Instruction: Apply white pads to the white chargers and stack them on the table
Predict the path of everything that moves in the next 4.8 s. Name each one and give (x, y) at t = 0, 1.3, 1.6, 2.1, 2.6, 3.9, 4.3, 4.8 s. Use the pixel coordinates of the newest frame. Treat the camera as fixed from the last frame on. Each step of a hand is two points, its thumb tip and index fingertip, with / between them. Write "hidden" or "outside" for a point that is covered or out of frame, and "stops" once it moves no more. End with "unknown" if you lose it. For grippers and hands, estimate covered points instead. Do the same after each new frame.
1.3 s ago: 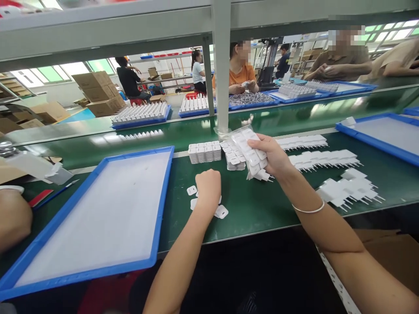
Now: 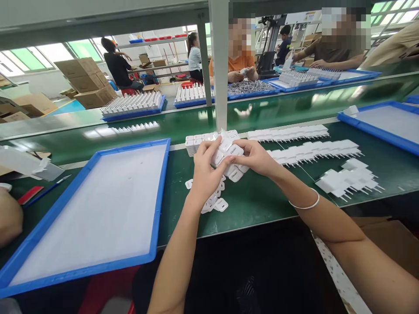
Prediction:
clear film sheet of white pads: (230, 155) (234, 163) (242, 151) (240, 154) (234, 159) stops
left hand: (233, 156)/(225, 138) (197, 144)/(198, 160) (203, 165)/(210, 171) (211, 152)/(214, 158) (219, 147)/(219, 140) (220, 152)/(226, 141) (223, 154)/(229, 142) (224, 155)/(232, 143)
right hand: (225, 160)/(232, 158) (233, 162)/(238, 158) (241, 146)/(245, 145) (233, 153)/(238, 150) (226, 152)/(228, 155) (230, 151)/(238, 161) stops

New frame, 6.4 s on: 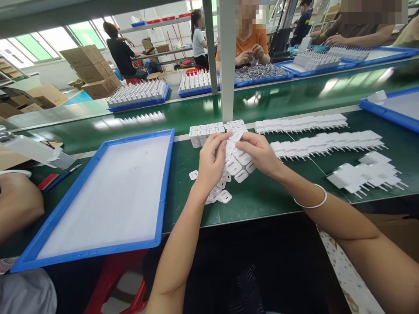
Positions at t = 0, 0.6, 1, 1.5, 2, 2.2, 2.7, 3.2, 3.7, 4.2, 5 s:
left hand: (227, 141)/(236, 136) (226, 144)/(238, 138) (226, 145)/(236, 138) (225, 143)/(236, 136) (237, 149)/(236, 131) (237, 148)/(238, 131) (238, 149)/(235, 130) (238, 150)/(237, 133) (237, 149)/(237, 132) (237, 149)/(236, 133) (235, 146)/(237, 135)

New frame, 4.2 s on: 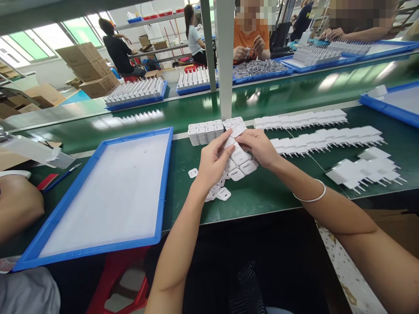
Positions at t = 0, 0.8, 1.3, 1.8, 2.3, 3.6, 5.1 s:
clear film sheet of white pads: (239, 155) (239, 160) (235, 162) (234, 164) (237, 167) (229, 160) (224, 151)
left hand: (236, 147)/(234, 130) (233, 143)/(235, 132) (226, 141)/(235, 138) (219, 138)/(227, 139) (227, 140)/(231, 145) (217, 170)/(210, 172) (223, 151)/(224, 132)
right hand: (235, 140)/(245, 147) (236, 142)/(242, 149) (232, 145)/(243, 153) (230, 148)/(239, 156) (231, 148)/(243, 153) (232, 142)/(237, 152) (219, 157)/(224, 156)

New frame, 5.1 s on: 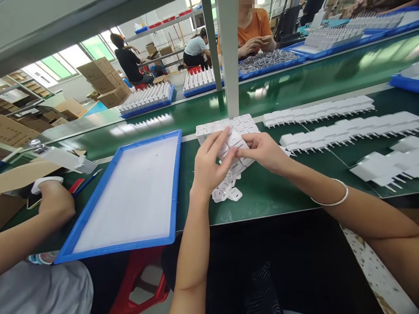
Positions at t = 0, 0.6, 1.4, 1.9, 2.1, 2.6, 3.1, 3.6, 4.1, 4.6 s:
clear film sheet of white pads: (234, 150) (241, 162) (245, 158) (252, 138) (253, 140) (246, 153) (246, 155) (245, 160) stops
left hand: (233, 150)/(233, 131) (228, 147)/(233, 147) (212, 137)/(213, 154) unknown
right hand: (229, 156)/(234, 155) (228, 165)/(240, 162) (240, 161)/(243, 158) (248, 130)/(254, 133) (245, 133)/(252, 136) (232, 144)/(241, 150) (231, 155)/(241, 154) (230, 160)/(242, 160) (234, 161)/(237, 159) (234, 161)/(237, 158)

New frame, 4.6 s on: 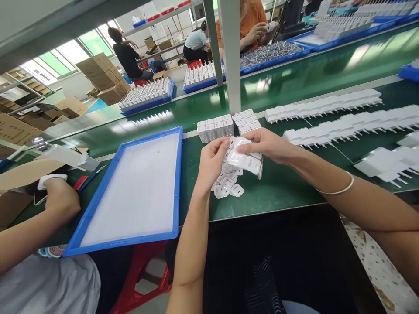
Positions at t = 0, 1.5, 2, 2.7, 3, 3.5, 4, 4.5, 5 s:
clear film sheet of white pads: (244, 157) (276, 131) (249, 138) (245, 149) (244, 149) (246, 150) (243, 146) stops
left hand: (231, 140)/(236, 144) (211, 160)/(219, 160) (212, 137)/(218, 142) (230, 138)/(232, 130) (233, 140)/(234, 131) (235, 140)/(240, 150) (238, 144)/(238, 127) (240, 145)/(239, 130) (243, 144)/(236, 130)
right hand: (235, 157)/(238, 154) (270, 109)/(286, 124) (244, 128)/(251, 134) (236, 142)/(244, 147) (237, 142)/(241, 147) (240, 140)/(245, 147) (236, 140)/(245, 146) (242, 139)/(251, 146) (238, 138)/(252, 147)

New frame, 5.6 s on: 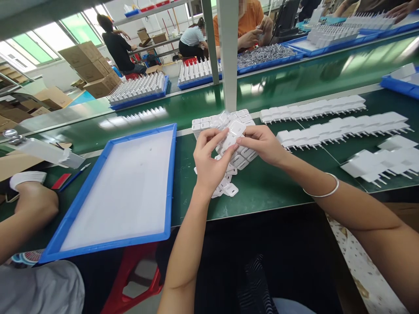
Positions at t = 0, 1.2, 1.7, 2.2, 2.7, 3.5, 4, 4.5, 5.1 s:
clear film sheet of white pads: (237, 145) (241, 147) (242, 154) (243, 158) (243, 159) (244, 143) (242, 144) (232, 150) (240, 144)
left hand: (240, 146)/(233, 130) (238, 144)/(239, 135) (237, 142)/(240, 133) (231, 143)/(236, 143) (231, 146)/(236, 142) unknown
right hand: (234, 141)/(242, 147) (240, 141)/(250, 148) (238, 144)/(254, 148) (237, 147)/(252, 151) (228, 142)/(238, 154) (245, 126)/(256, 141) (233, 125)/(251, 140) (229, 163)/(228, 152) (232, 146)/(237, 146)

